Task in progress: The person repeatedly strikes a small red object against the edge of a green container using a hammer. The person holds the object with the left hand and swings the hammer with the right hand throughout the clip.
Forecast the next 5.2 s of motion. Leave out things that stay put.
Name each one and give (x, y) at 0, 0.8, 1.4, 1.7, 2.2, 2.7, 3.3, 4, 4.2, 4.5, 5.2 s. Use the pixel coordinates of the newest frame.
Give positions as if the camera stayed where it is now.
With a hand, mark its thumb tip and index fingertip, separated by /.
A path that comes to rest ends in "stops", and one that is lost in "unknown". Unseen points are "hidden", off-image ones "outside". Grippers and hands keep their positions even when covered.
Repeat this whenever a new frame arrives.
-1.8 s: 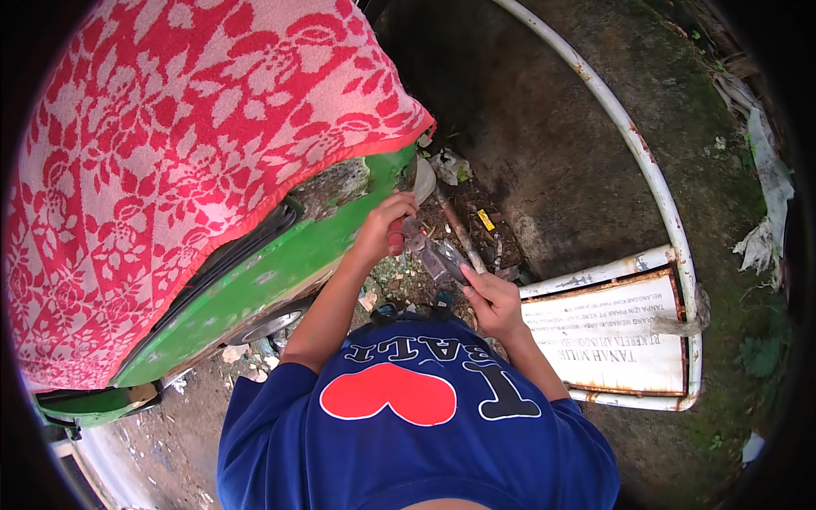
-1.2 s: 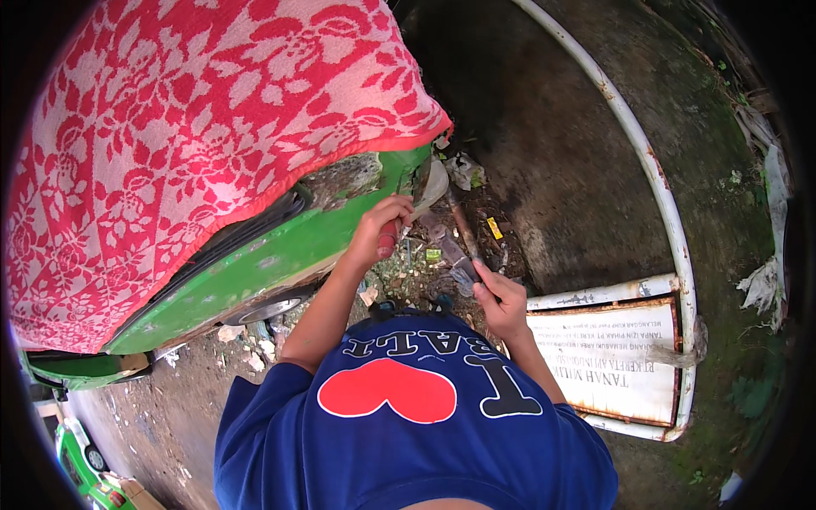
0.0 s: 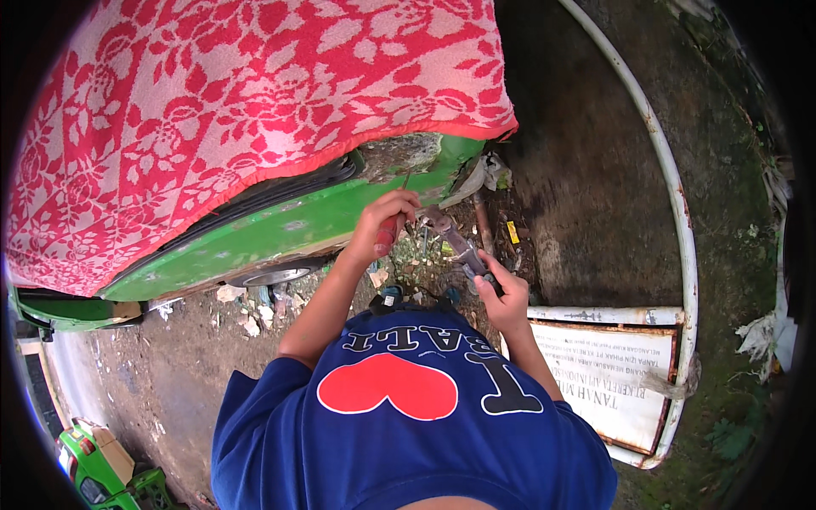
red-handled screwdriver: (388, 228) (379, 220) (378, 218) (381, 219) (379, 217) (373, 179) (383, 179) (384, 183) (375, 179) (375, 174) (408, 180)
metal hammer with teal grip: (467, 255) (479, 251) (494, 246) (495, 247) (510, 247) (508, 246) (503, 245) (426, 261) (453, 254) (452, 251) (440, 264)
left hand: (403, 215)/(408, 218) (398, 211)/(402, 216) (396, 211)/(400, 214) (398, 211)/(403, 213) (399, 207)/(404, 208) (405, 180)/(406, 176) (421, 159)/(409, 174) (421, 165)/(410, 176) (414, 159)/(404, 170) (416, 154)/(408, 165) (441, 158)/(425, 168)
right hand: (476, 282)/(481, 260) (464, 290)/(478, 264) (485, 283)/(495, 263) (485, 282)/(497, 266) (492, 284)/(496, 282) (492, 283)/(498, 283) (493, 281)/(503, 273) (464, 291)/(474, 266) (480, 287)/(488, 266) (477, 287)/(486, 264) (471, 293)/(483, 269)

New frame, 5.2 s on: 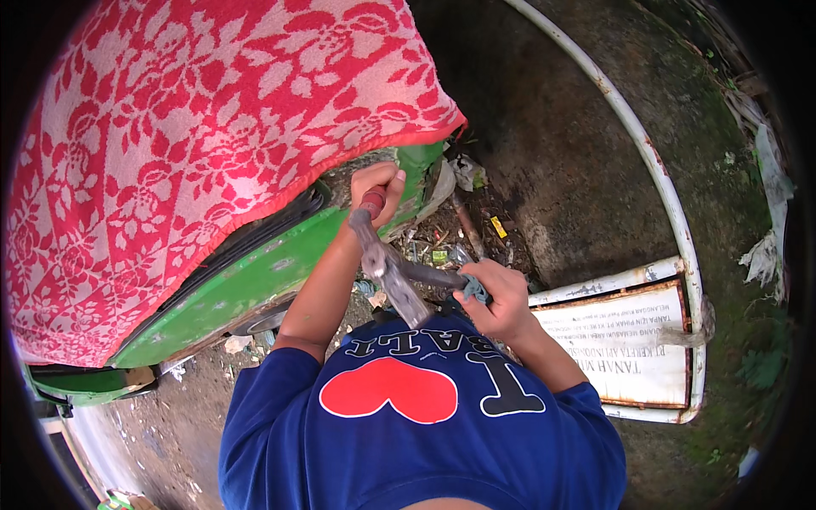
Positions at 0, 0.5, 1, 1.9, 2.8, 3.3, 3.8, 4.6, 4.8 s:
red-handled screwdriver: (374, 200) (362, 201) (352, 205) (364, 207) (376, 209) (366, 198) (349, 208) (360, 196) (359, 191)
metal hammer with teal grip: (418, 273) (415, 273) (427, 261) (416, 271) (418, 276) (426, 258) (450, 251) (402, 272) (410, 253)
left hand: (399, 173)/(387, 186) (389, 179)/(379, 192) (385, 179)/(373, 192) (393, 181)/(381, 195) (402, 178)/(386, 193) (397, 174)/(381, 187) (382, 180)/(371, 195) (393, 171)/(379, 185) (391, 168)/(381, 181)
right hand: (454, 294)/(461, 268) (459, 296)/(466, 277) (462, 290)/(470, 269) (460, 296)/(468, 276) (462, 301)/(468, 283) (464, 290)/(473, 272) (475, 280)/(480, 264) (449, 298)/(459, 280) (446, 290)/(457, 273)

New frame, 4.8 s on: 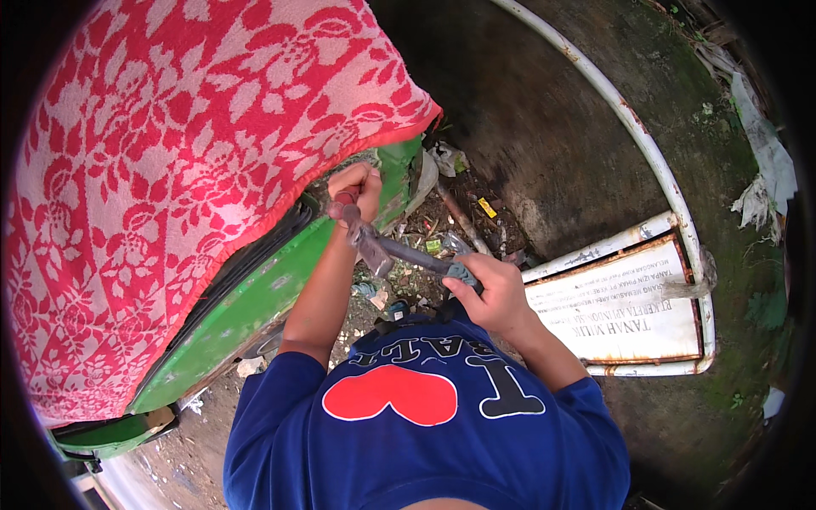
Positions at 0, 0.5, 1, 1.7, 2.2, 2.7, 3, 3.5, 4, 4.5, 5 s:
red-handled screwdriver: (345, 199) (356, 203) (338, 208) (346, 207) (350, 209) (353, 197) (346, 195) (337, 216) (343, 213) (357, 213) (381, 230)
metal hammer with teal grip: (407, 254) (407, 275) (451, 252) (490, 225) (485, 216) (421, 221) (414, 243) (480, 221) (474, 218) (465, 256) (484, 228)
left hand: (374, 171)/(365, 186) (382, 175)/(369, 189) (366, 182)/(356, 195) (375, 182)/(364, 193) (377, 183)/(368, 192) (381, 181)/(370, 195) (371, 178)/(367, 189) (366, 187)/(356, 199) (373, 181)/(362, 194) (382, 181)/(369, 194) (394, 201)/(380, 211)
right hand: (448, 284)/(457, 265) (455, 296)/(462, 274) (484, 278)/(484, 260) (509, 259)/(507, 256) (507, 251)/(503, 253) (466, 258)/(467, 243) (465, 265)/(466, 248) (501, 253)/(499, 249) (497, 250)/(496, 249) (489, 273)/(488, 256) (503, 261)/(499, 252)

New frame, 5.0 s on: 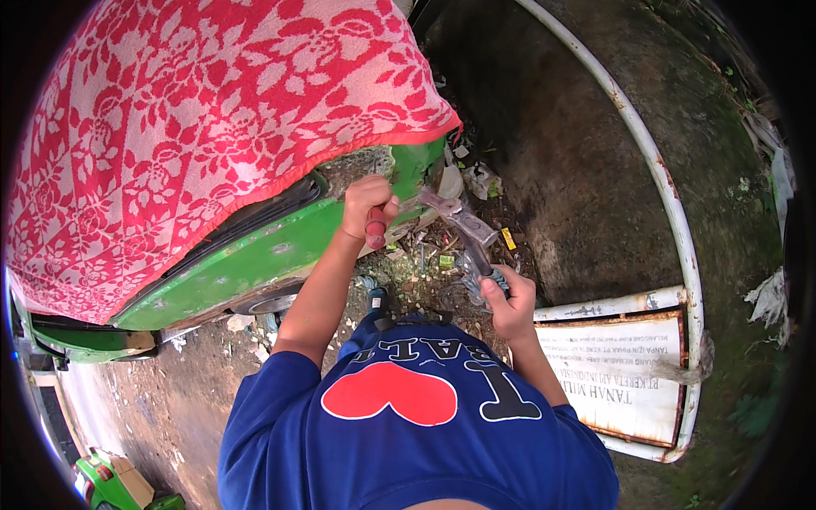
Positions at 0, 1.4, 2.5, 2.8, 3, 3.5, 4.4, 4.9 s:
red-handled screwdriver: (375, 223) (398, 206) (400, 199) (394, 224) (399, 221) (395, 219) (394, 214) (395, 208)
metal hammer with teal grip: (473, 247) (453, 277) (467, 268) (513, 265) (508, 264) (483, 263) (478, 318) (469, 315)
left hand: (395, 200)/(378, 205) (413, 200)/(394, 193) (411, 203)/(396, 193) (406, 215)/(391, 209) (410, 211)/(395, 204) (404, 207)/(389, 203) stops
right hand: (482, 284)/(482, 275) (465, 299)/(474, 286) (461, 292)/(469, 278) (499, 296)/(489, 284) (500, 293)/(491, 285) (480, 294)/(479, 286) (463, 310)/(472, 295) (461, 319)/(468, 302)

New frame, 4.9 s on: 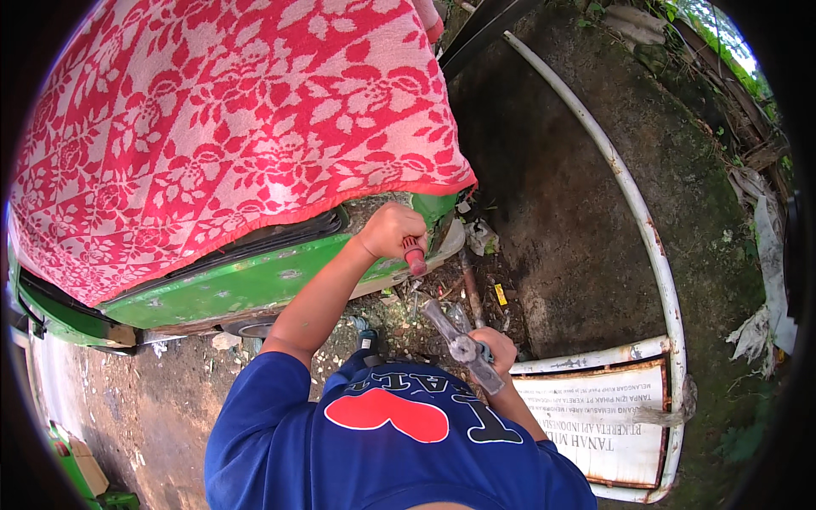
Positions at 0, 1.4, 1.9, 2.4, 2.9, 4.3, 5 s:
red-handled screwdriver: (412, 250) (414, 278) (411, 260) (422, 250) (420, 246) (418, 277) (420, 261)
metal hammer with teal grip: (471, 351) (506, 306) (493, 304) (487, 311) (469, 309) (509, 291) (498, 299)
left hand: (421, 249)/(408, 240) (424, 267)/(412, 262) (421, 248)/(405, 245) (429, 248)/(416, 240) (427, 248)/(420, 241) (426, 267)/(416, 260) (426, 251)/(417, 246)
right hand: (463, 353)/(469, 339) (498, 336)/(491, 335) (489, 331)/(487, 328) (480, 336)/(483, 328) (472, 335)/(477, 324) (500, 323)/(491, 319) (491, 330)/(487, 327)

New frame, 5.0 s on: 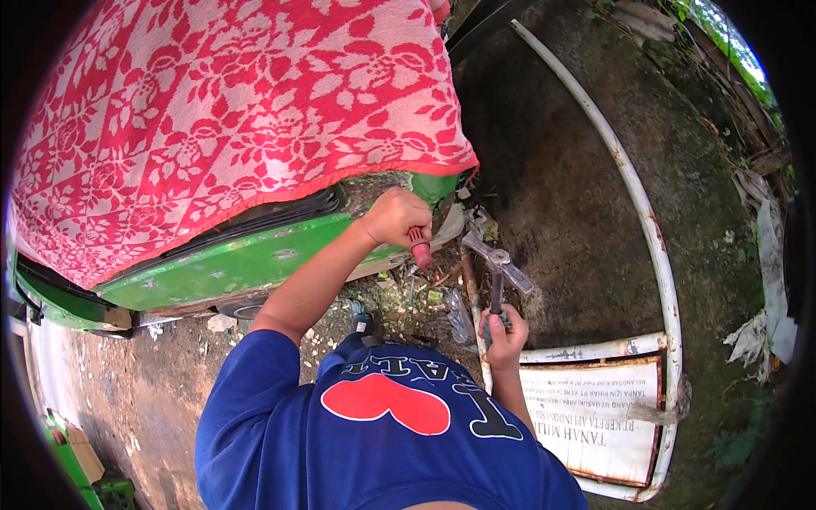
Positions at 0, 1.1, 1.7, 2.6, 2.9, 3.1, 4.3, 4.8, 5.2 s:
red-handled screwdriver: (418, 242) (426, 225) (431, 193) (420, 247) (424, 247) (425, 250) (450, 232) (448, 238) (433, 248)
metal hammer with teal grip: (497, 284) (505, 325) (481, 253) (515, 271) (512, 274) (510, 277) (496, 287) (535, 288) (518, 291)
left hand: (425, 233)/(415, 227) (440, 211)/(417, 212) (444, 186)/(421, 191) (435, 228)/(415, 227) (435, 230)/(417, 228) (437, 232)/(416, 229) (443, 226)/(441, 219) (448, 228)/(438, 224) (433, 236)/(428, 233)
right hand: (489, 315)/(485, 313) (476, 323)/(482, 311) (486, 289)/(489, 283) (505, 303)/(495, 308) (505, 305)/(495, 309) (504, 307)/(494, 312) (492, 318)/(482, 324) (522, 314)/(506, 317) (509, 317)/(496, 324)

